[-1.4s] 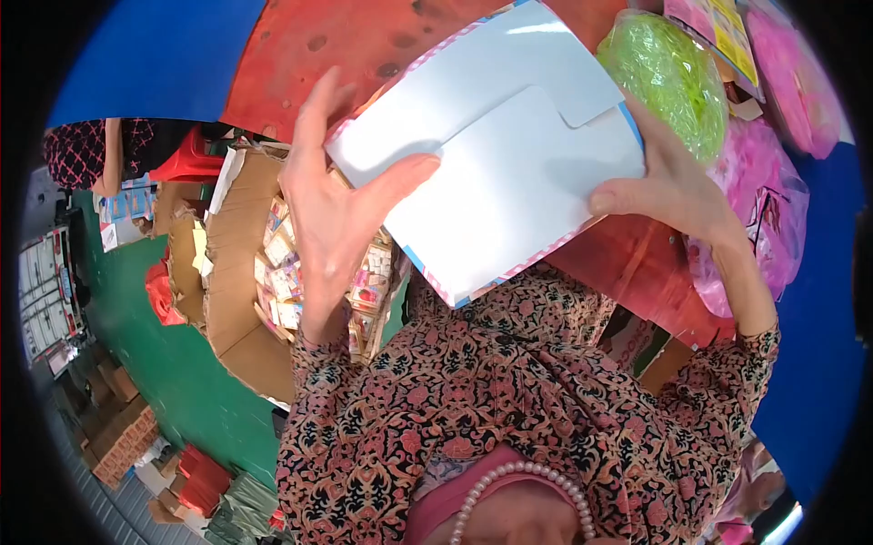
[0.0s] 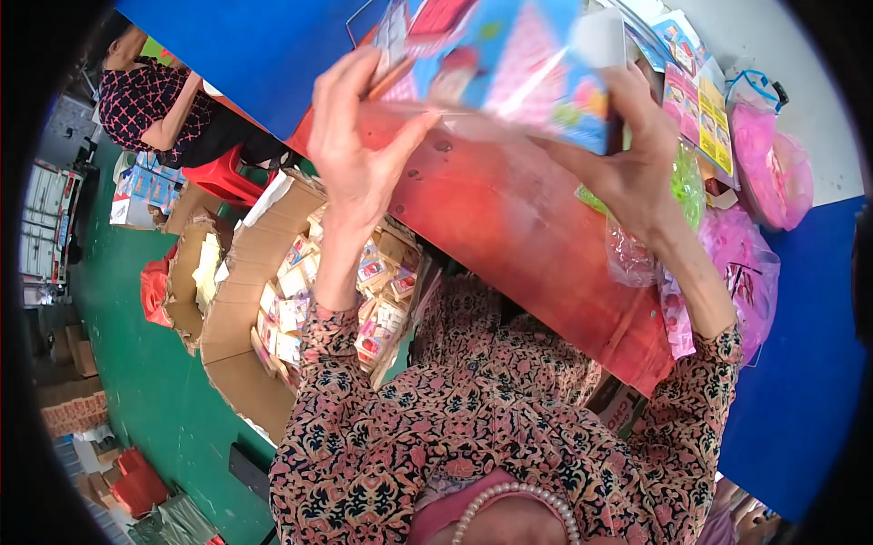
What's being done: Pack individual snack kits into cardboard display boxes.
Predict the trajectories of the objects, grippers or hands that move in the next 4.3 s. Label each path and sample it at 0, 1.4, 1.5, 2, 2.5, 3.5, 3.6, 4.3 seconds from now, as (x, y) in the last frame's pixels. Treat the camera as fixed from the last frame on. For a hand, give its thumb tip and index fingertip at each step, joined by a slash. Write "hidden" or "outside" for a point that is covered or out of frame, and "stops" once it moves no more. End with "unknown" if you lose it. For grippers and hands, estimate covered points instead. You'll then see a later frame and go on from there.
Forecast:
blue and white cardboard display box: (494, 71) (531, 38) (526, 37) (503, 41) (464, 129) (443, 126) (441, 126) (457, 112)
left hand: (434, 112)/(384, 55) (463, 67)/(436, 34) (459, 63)/(433, 32) (448, 78)/(433, 54) (394, 151)/(405, 149) (405, 111)/(360, 81) (394, 123)/(360, 85) (405, 106)/(394, 62)
right hand: (547, 137)/(570, 79) (596, 86)/(596, 52) (603, 83)/(597, 45) (570, 110)/(584, 70) (491, 197)/(498, 189) (448, 175)/(442, 138) (447, 175)/(442, 136) (419, 158)/(446, 115)

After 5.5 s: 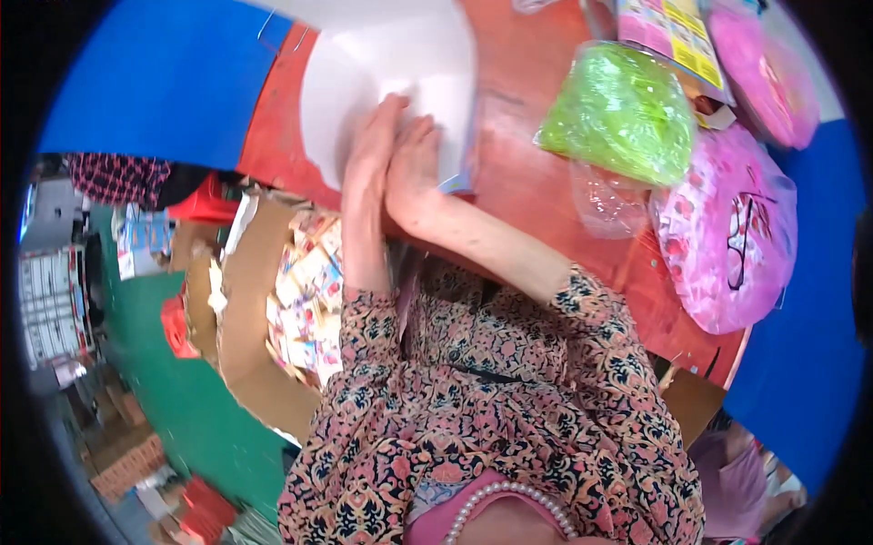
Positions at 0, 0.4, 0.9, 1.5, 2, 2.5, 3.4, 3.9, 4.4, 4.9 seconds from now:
blue and white cardboard display box: (391, 89) (413, 96) (439, 128) (429, 112) (435, 65) (441, 27) (455, 25) (448, 31) (434, 24) (431, 24)
left hand: (391, 96)/(405, 102) (378, 83)/(397, 90) (414, 99)/(429, 98) (448, 140)/(441, 110) (462, 113)/(457, 83) (476, 77)/(471, 42) (499, 84)/(471, 42) (470, 93)/(474, 40) (453, 90)/(454, 51) (473, 103)/(465, 95)
right hand: (398, 171)/(403, 126) (403, 171)/(414, 130) (395, 167)/(426, 127) (416, 294)/(398, 269) (485, 181)/(495, 149) (487, 152)/(494, 125) (503, 131)/(510, 113) (483, 122)/(501, 102) (471, 120)/(493, 99) (502, 115)/(507, 96)

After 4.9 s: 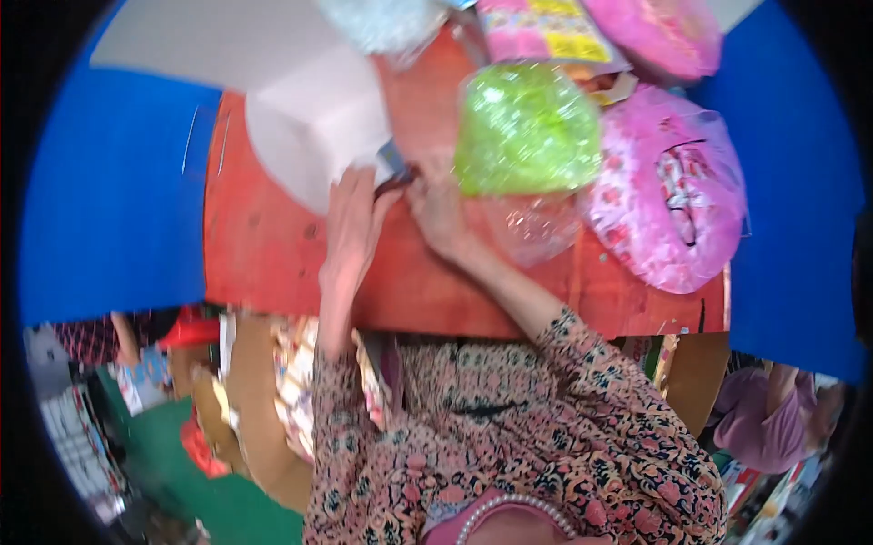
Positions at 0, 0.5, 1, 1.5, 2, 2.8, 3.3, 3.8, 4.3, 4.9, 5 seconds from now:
blue and white cardboard display box: (325, 125) (327, 135) (325, 146) (405, 51) (390, 49) (399, 68) (357, 100) (358, 145) (346, 154) (330, 148) (334, 144)
left hand: (384, 186)/(375, 180) (368, 202)/(363, 204) (263, 194)/(280, 182) (189, 205)/(228, 157) (281, 88)/(282, 69) (295, 103)/(296, 83) (285, 147)/(293, 136) (272, 164)/(310, 154) (362, 173)/(361, 144) (383, 157)/(360, 136) (372, 153)/(362, 138)
right hand: (416, 183)/(414, 164) (412, 190)/(412, 180) (360, 180)/(390, 128) (484, 82)/(451, 82) (497, 96)/(456, 95) (516, 89)/(470, 100) (409, 122)/(420, 132) (401, 188)/(423, 182) (399, 202)/(416, 186) (405, 203)/(408, 185) (405, 201)/(408, 182)

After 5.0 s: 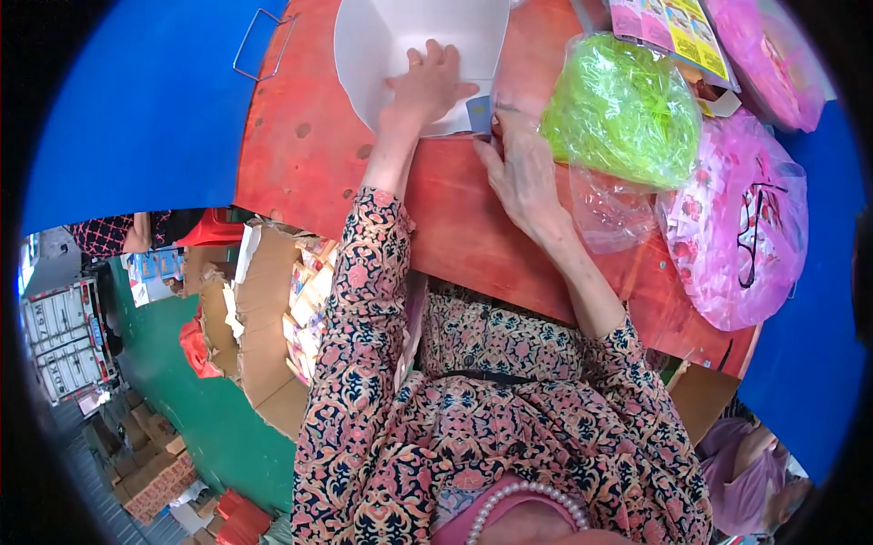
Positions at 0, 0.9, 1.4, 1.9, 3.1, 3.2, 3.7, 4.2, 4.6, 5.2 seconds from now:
blue and white cardboard display box: (421, 63) (407, 29) (401, 38) (401, 37) (451, 57) stops
stack of snack kits: hidden hidden hidden hidden (345, 292) (345, 292) (362, 283) (365, 285) (367, 285) (356, 292)
left hand: (456, 83)/(449, 65) (441, 80)/(443, 35) (446, 92)/(444, 35) (449, 90)/(445, 35) (353, 300)/(340, 307) (345, 289)/(332, 295) (352, 262)/(355, 275) (362, 263)/(359, 269) (353, 261)/(355, 263) (349, 274)/(345, 271)
right hand: (486, 143)/(495, 124) (542, 236)/(556, 207) (698, 71)/(701, 61) (687, 70)/(689, 61) (440, 315)/(428, 306) (433, 322)/(424, 313) (390, 325)/(387, 322) (371, 265)/(374, 262) (371, 284)/(363, 276) (361, 290)/(359, 283)

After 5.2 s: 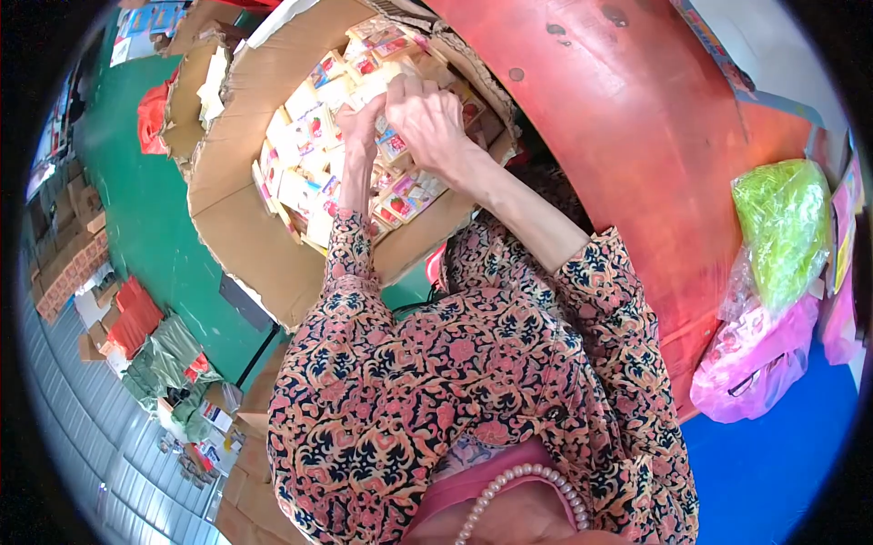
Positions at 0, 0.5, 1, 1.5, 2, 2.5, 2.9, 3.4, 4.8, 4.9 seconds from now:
stack of snack kits: (386, 120) (388, 126) (383, 128) (382, 133) (378, 130) (379, 135) (366, 138) (357, 142) stops
snack kit with strawberry label: hidden hidden hidden hidden hidden hidden hidden (427, 113) (406, 103) (391, 110)
left hand: (383, 94)/(378, 88) (392, 104)/(383, 95) (388, 110)/(378, 105) (385, 112)/(377, 107) (362, 117)/(364, 112) (372, 125)/(377, 118) (351, 134)/(355, 126) (349, 139)/(348, 129) stops
right hand: (403, 124)/(406, 113) (404, 98)/(411, 86) (420, 89)/(432, 75) (434, 95)/(457, 67) (401, 110)/(421, 88) (394, 95)/(414, 101) (443, 106)/(453, 78) (440, 123)/(442, 99) (397, 92)/(398, 92) (383, 97)/(382, 98)

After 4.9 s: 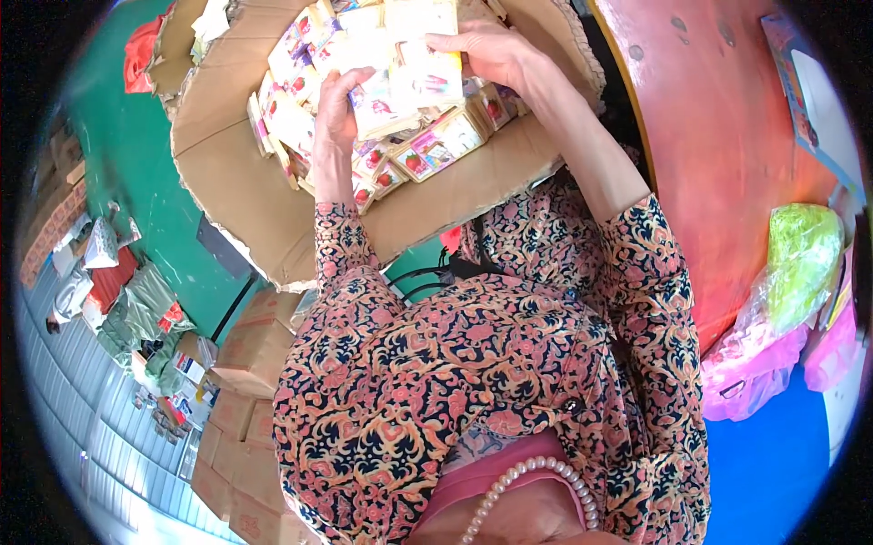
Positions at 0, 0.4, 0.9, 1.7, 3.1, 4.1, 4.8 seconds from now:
stack of snack kits: (371, 82) (406, 70) (393, 67) (365, 40) (655, 118) (736, 197) (731, 163)
snack kit with purple band: hidden hidden (475, 25) (449, 72) (669, 144) (719, 210) (712, 188)
left hand: (365, 71)/(364, 62) (402, 58)/(403, 45) (371, 59)/(377, 52) (352, 45)/(346, 18) (691, 114)/(682, 73) (709, 184)/(760, 172) (712, 194)/(798, 155)
right hand: (420, 37)/(415, 38) (409, 59)/(430, 55) (487, 51)/(484, 43) (521, 34)/(500, 32) (732, 92)/(748, 63) (778, 244)/(781, 198) (787, 216)/(774, 154)

